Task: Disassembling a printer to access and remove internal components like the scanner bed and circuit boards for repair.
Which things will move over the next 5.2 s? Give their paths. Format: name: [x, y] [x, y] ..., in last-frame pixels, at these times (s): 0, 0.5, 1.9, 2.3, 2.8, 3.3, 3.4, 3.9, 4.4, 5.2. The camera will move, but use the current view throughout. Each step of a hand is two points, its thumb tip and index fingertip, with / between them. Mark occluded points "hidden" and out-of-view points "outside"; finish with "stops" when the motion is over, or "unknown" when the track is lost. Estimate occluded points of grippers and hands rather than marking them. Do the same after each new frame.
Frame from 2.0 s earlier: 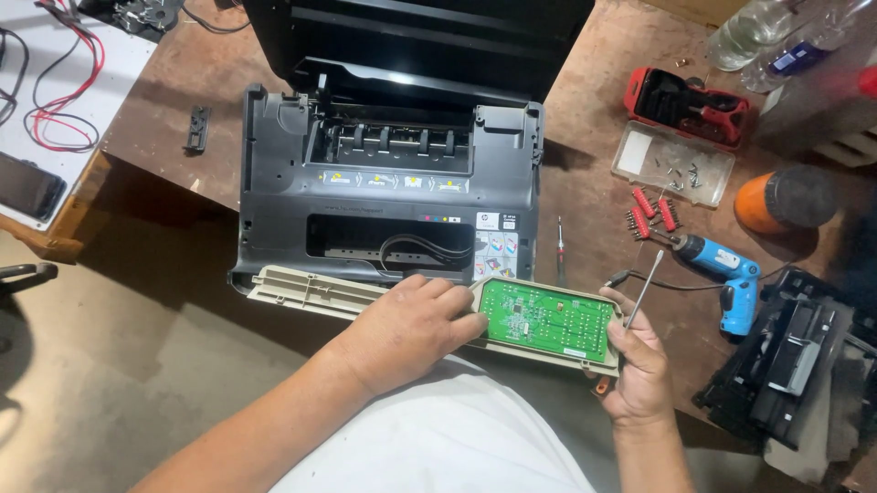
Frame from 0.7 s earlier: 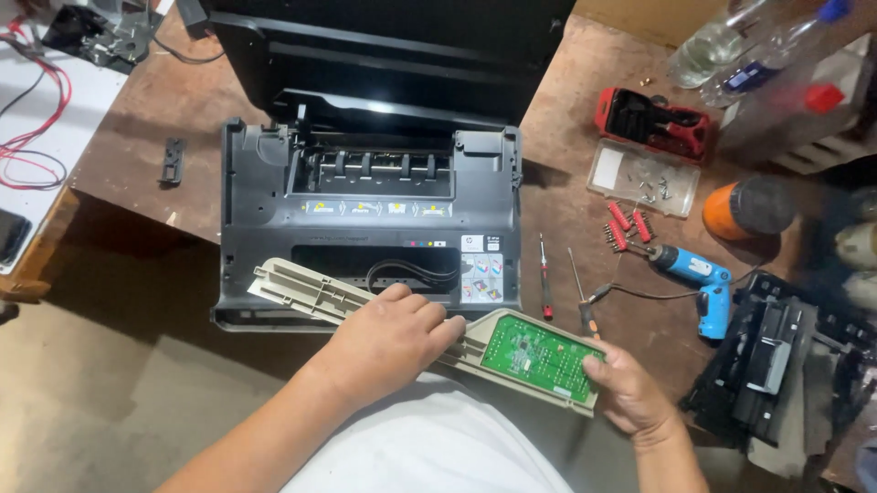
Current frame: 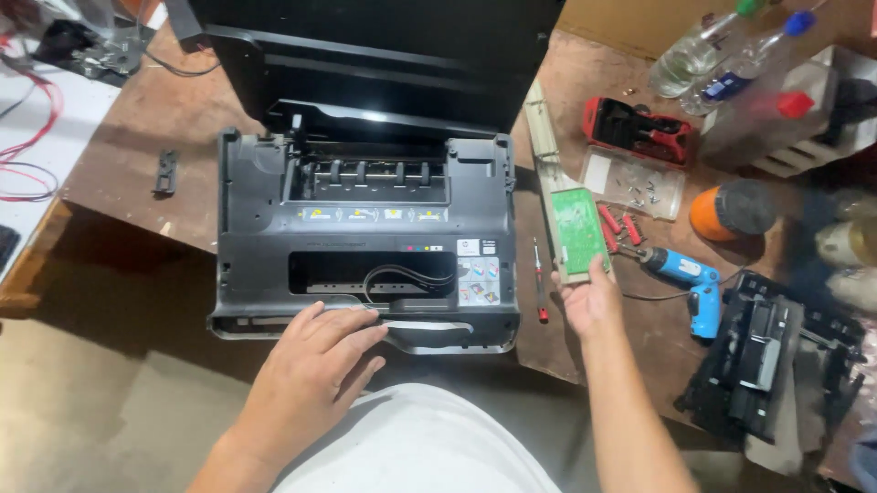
beige control panel with green circuit board: [559, 189] [551, 172] stops
red and grey precision screwdriver: [539, 283] [539, 283] [539, 283] [539, 283] [539, 283] [539, 283] [539, 283] [562, 303] [525, 352] [511, 338]
left hand: [379, 363]/[382, 332] [260, 429]/[262, 404] [256, 334]/[258, 321] [253, 338]/[251, 323] [232, 319]/[216, 284] [213, 328]/[201, 306] [209, 335]/[193, 312] [253, 355]/[255, 329] [318, 380]/[330, 368] [311, 390]/[324, 376]
right hand: [598, 253]/[587, 243] [560, 286]/[555, 275] [412, 247]/[390, 196] [409, 264]/[406, 212] [510, 352]/[506, 345] [547, 348]/[545, 338] [550, 336]/[550, 326] [571, 332]/[573, 326] [539, 369]/[554, 358] [522, 348]/[547, 354]

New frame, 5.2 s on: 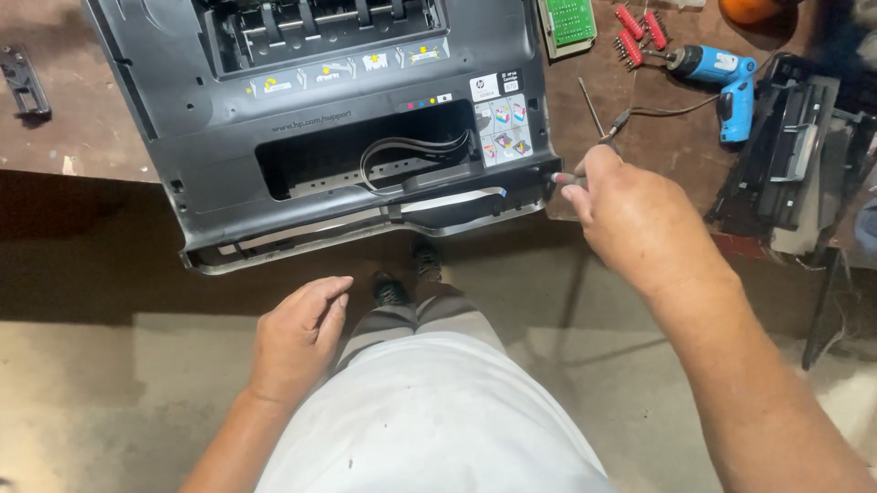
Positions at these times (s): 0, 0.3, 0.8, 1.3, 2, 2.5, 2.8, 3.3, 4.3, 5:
red and grey precision screwdriver: [569, 179] [568, 179] [558, 170] [573, 161] [596, 148] [592, 154] [590, 157] [576, 173] [653, 172] [500, 203]
left hand: [339, 301]/[348, 283] [349, 300]/[359, 282] [507, 182]/[515, 168] [547, 166]/[543, 169] [567, 169]/[552, 158] [562, 173]/[566, 148] [563, 183]/[557, 158] [534, 225]/[538, 213] [498, 257]/[498, 249] [427, 210]/[434, 192]
right hand: [573, 192]/[602, 191] [587, 192]/[602, 194] [574, 170]/[604, 170] [572, 147]/[613, 150] [556, 160]/[614, 153] [563, 138]/[617, 144] [568, 157]/[603, 152] [608, 198]/[586, 175] [664, 164]/[657, 164] [521, 208]/[520, 187]

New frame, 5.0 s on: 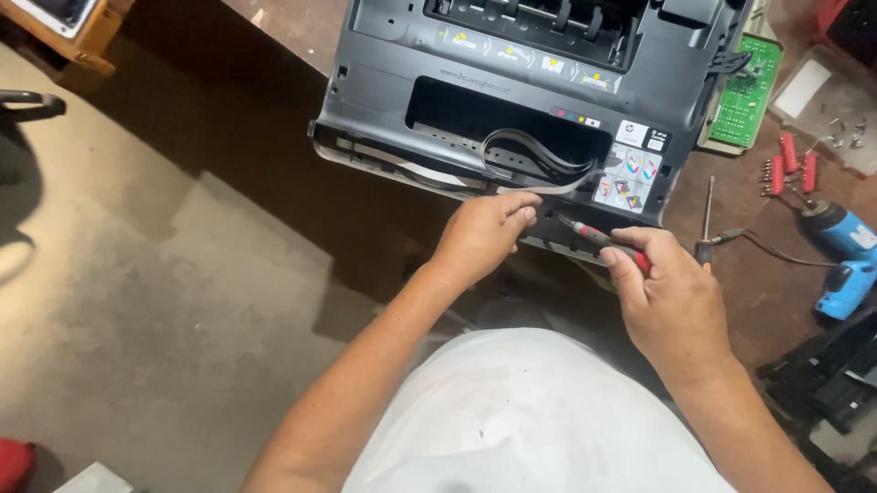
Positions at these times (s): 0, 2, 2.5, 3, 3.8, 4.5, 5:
red and grey precision screwdriver: [602, 240] hidden hidden hidden hidden [576, 228] [622, 262]
right hand: [614, 256]/[621, 239] [560, 241]/[548, 215] [554, 217]/[584, 222] [555, 228]/[550, 214] [566, 225]/[575, 223] [580, 239]/[593, 229] [642, 293]/[648, 271]

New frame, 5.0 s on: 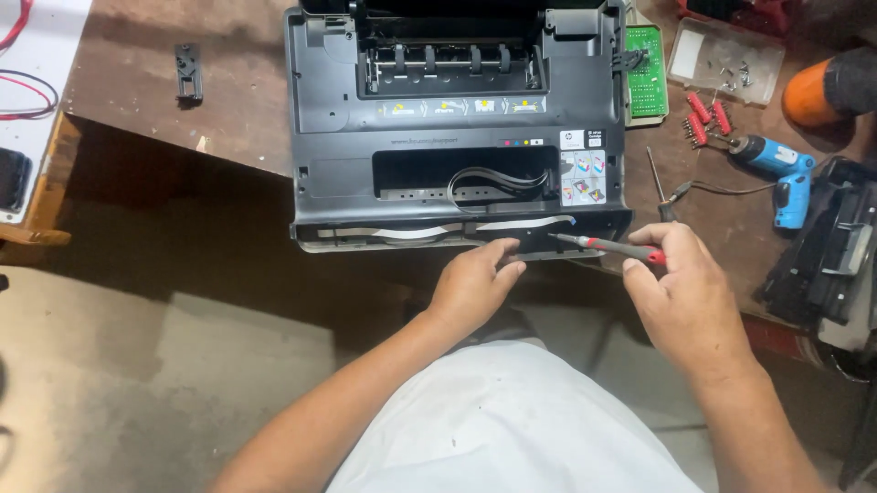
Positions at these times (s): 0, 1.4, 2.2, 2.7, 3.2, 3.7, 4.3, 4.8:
red and grey precision screwdriver: [608, 246] [722, 241] [663, 215] [689, 212] [721, 230] [741, 238] [756, 262] [748, 261]
left hand: [520, 265]/[515, 243] [593, 242]/[598, 240] [593, 247]/[604, 240] [594, 250]/[593, 248] [595, 257]/[586, 250] [574, 255]/[585, 250] [586, 235]/[588, 238] [600, 245]/[596, 249]
right hand: [638, 268]/[634, 247] [746, 245]/[731, 230] [668, 214]/[669, 206] [711, 207]/[704, 196] [743, 225]/[735, 219] [765, 232]/[756, 227] [781, 257]/[767, 258] [774, 256]/[761, 257]

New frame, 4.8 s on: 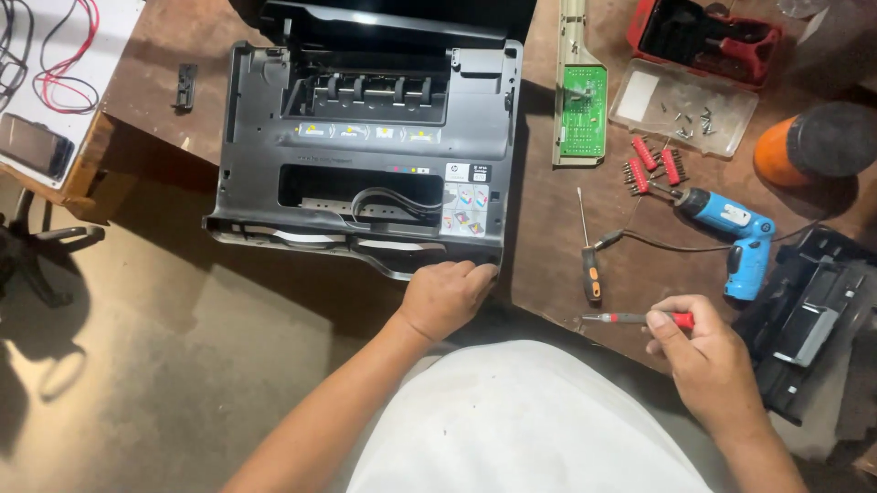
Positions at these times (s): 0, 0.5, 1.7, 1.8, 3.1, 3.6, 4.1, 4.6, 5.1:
red and grey precision screwdriver: [636, 318] [627, 316] [619, 318] [622, 321] [649, 338] [318, 328] [235, 257] [218, 249] [207, 248]
left hand: [488, 275]/[484, 277] [475, 276]/[482, 274] [468, 274]/[475, 279] [473, 269]/[470, 280] [377, 318]/[390, 310] [205, 311]/[232, 307] [213, 256]/[248, 254] [218, 255]/[252, 256] [219, 253]/[234, 258]
right hand: [657, 317]/[655, 316] [645, 315]/[647, 312] [635, 315]/[637, 314] [640, 320]/[641, 318] [707, 367]/[699, 351] [324, 337]/[338, 327] [233, 266]/[252, 254] [213, 250]/[238, 246] [207, 255]/[221, 247]

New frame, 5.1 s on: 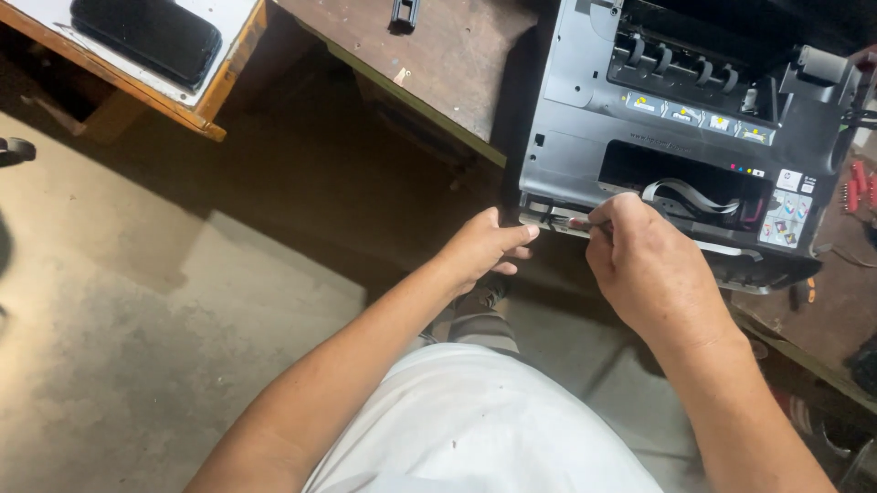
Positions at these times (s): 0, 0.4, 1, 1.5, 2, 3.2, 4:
red and grey precision screwdriver: [581, 225] [588, 222] [578, 222] [571, 220] [567, 222] [582, 203] [571, 216]
left hand: [536, 226]/[520, 231] [537, 230]/[516, 221] [546, 228]/[522, 222] [553, 229]/[517, 220] [553, 231]/[522, 221] [570, 224]/[578, 222] [578, 228]/[575, 212]
right hand: [602, 236]/[603, 226] [607, 236]/[612, 221] [604, 225]/[622, 224] [584, 235]/[586, 221] [584, 233]/[584, 223] [584, 211]/[594, 202] [598, 216]/[600, 197]

